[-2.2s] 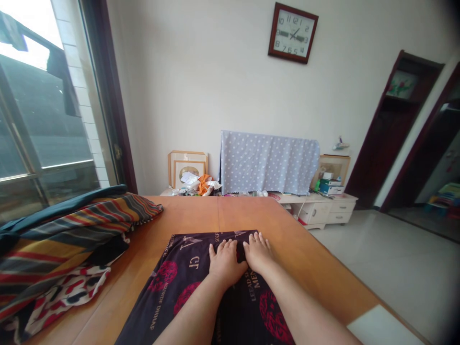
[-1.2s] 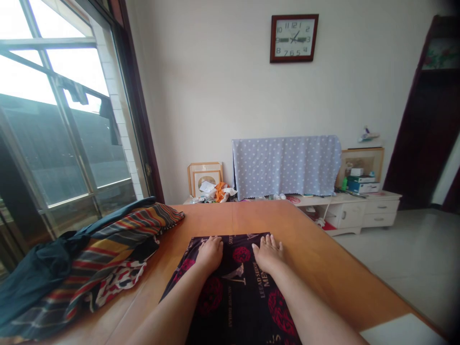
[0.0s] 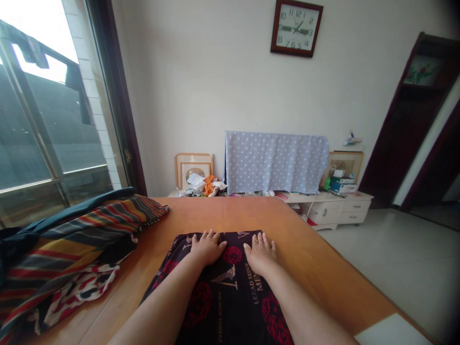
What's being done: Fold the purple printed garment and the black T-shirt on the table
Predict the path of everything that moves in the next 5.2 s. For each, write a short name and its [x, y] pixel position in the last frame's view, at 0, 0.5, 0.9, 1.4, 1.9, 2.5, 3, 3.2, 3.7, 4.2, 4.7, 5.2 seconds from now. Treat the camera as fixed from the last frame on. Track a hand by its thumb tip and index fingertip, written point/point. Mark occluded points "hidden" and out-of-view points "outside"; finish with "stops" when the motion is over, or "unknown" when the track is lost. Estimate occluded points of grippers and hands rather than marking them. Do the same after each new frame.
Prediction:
purple printed garment: [226, 295] [225, 297] [226, 299] [222, 314] [223, 305] [221, 303] [218, 312] [216, 313] outside stops
left hand: [227, 243]/[221, 234] [222, 242]/[213, 232] [199, 245]/[189, 237] [173, 262]/[173, 255] [183, 294]/[174, 270] [183, 291]/[172, 269] outside/[171, 307] outside/[167, 303] outside outside outside outside

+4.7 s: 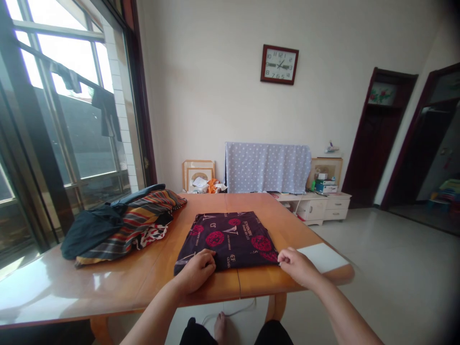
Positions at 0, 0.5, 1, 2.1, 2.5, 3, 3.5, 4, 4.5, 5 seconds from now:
left hand: [215, 264]/[214, 271] [225, 270]/[231, 263] [223, 269]/[230, 270] [226, 266]/[230, 274] [202, 252]/[203, 258] [191, 257]/[192, 258] [204, 239]/[205, 235] [204, 244]/[204, 240] [203, 223]/[204, 222] [204, 220]/[206, 210]
right hand: [285, 265]/[281, 265] [287, 268]/[279, 262] [287, 264]/[283, 265] [243, 275]/[236, 275] [258, 262]/[255, 266] [264, 255]/[262, 256] [254, 240]/[254, 231] [253, 246]/[257, 237] [260, 227]/[256, 224] [253, 215]/[250, 206]

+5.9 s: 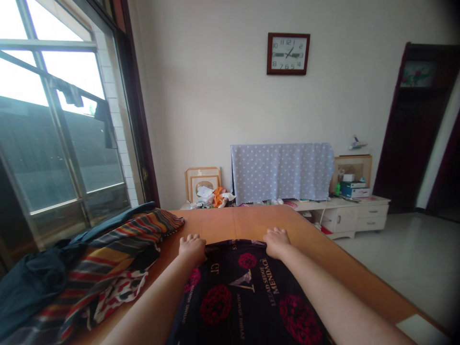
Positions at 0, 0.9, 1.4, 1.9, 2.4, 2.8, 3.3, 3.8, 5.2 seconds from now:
purple printed garment: [243, 295] outside outside outside outside outside [243, 344] [249, 344] [243, 339]
left hand: [206, 260]/[204, 250] outside outside outside outside [172, 336]/[177, 334] [217, 343]/[212, 302] outside/[214, 300] outside/[214, 298]
right hand: [271, 248]/[267, 245] [322, 331]/[317, 329] outside outside outside [329, 342]/[307, 315] [272, 317]/[270, 292] [191, 329]/[207, 293] [269, 306]/[281, 279]

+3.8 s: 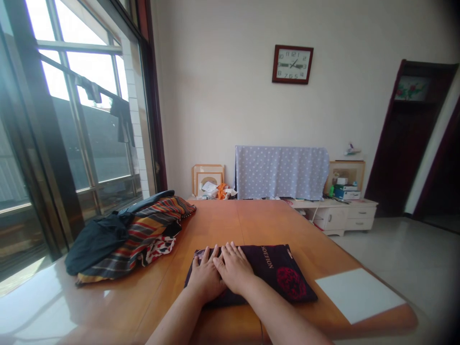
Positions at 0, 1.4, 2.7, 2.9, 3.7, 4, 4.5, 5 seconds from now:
left hand: [229, 279]/[227, 252] [235, 275]/[227, 251] [251, 292]/[243, 264] [253, 297]/[243, 264] unknown
right hand: [216, 258]/[223, 246] [263, 256]/[272, 244] [309, 282]/[318, 292] [310, 283]/[320, 292] [308, 286]/[305, 274] [314, 290]/[308, 278] [280, 309]/[266, 310] [257, 265]/[256, 252]

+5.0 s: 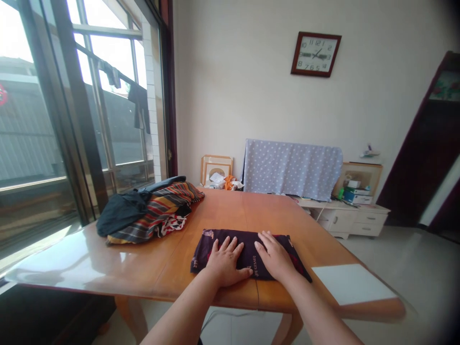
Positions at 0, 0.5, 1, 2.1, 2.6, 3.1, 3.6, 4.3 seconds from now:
purple printed garment: [249, 254] [245, 256] [248, 254] [247, 254] [247, 254] [248, 217] [249, 245] [253, 252]
left hand: [253, 272]/[245, 245] [233, 259]/[228, 242] [225, 238]/[223, 229] [215, 239]/[218, 227] [214, 239]/[217, 232] [216, 208]/[218, 203] [204, 258]/[213, 250] [219, 239]/[220, 238]
right hand: [259, 245]/[259, 236] [254, 254]/[260, 241] [254, 253]/[260, 241] [284, 246]/[276, 230] [284, 246]/[276, 241] [288, 216]/[286, 214] [300, 265]/[292, 260] [305, 245]/[301, 247]

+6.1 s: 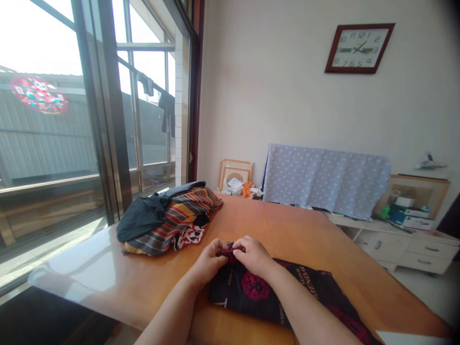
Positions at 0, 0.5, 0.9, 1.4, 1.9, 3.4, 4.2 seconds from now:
left hand: [229, 262]/[227, 251] [229, 264]/[231, 249] [226, 266]/[229, 259] [232, 268]/[231, 264] [228, 254]/[235, 254] [228, 256]/[232, 255] [227, 252]/[224, 236]
right hand: [237, 252]/[235, 251] [241, 253]/[237, 249] [242, 255]/[240, 259] [244, 275]/[238, 275] [244, 267]/[238, 259] [243, 245]/[239, 250] [236, 265]/[231, 255]

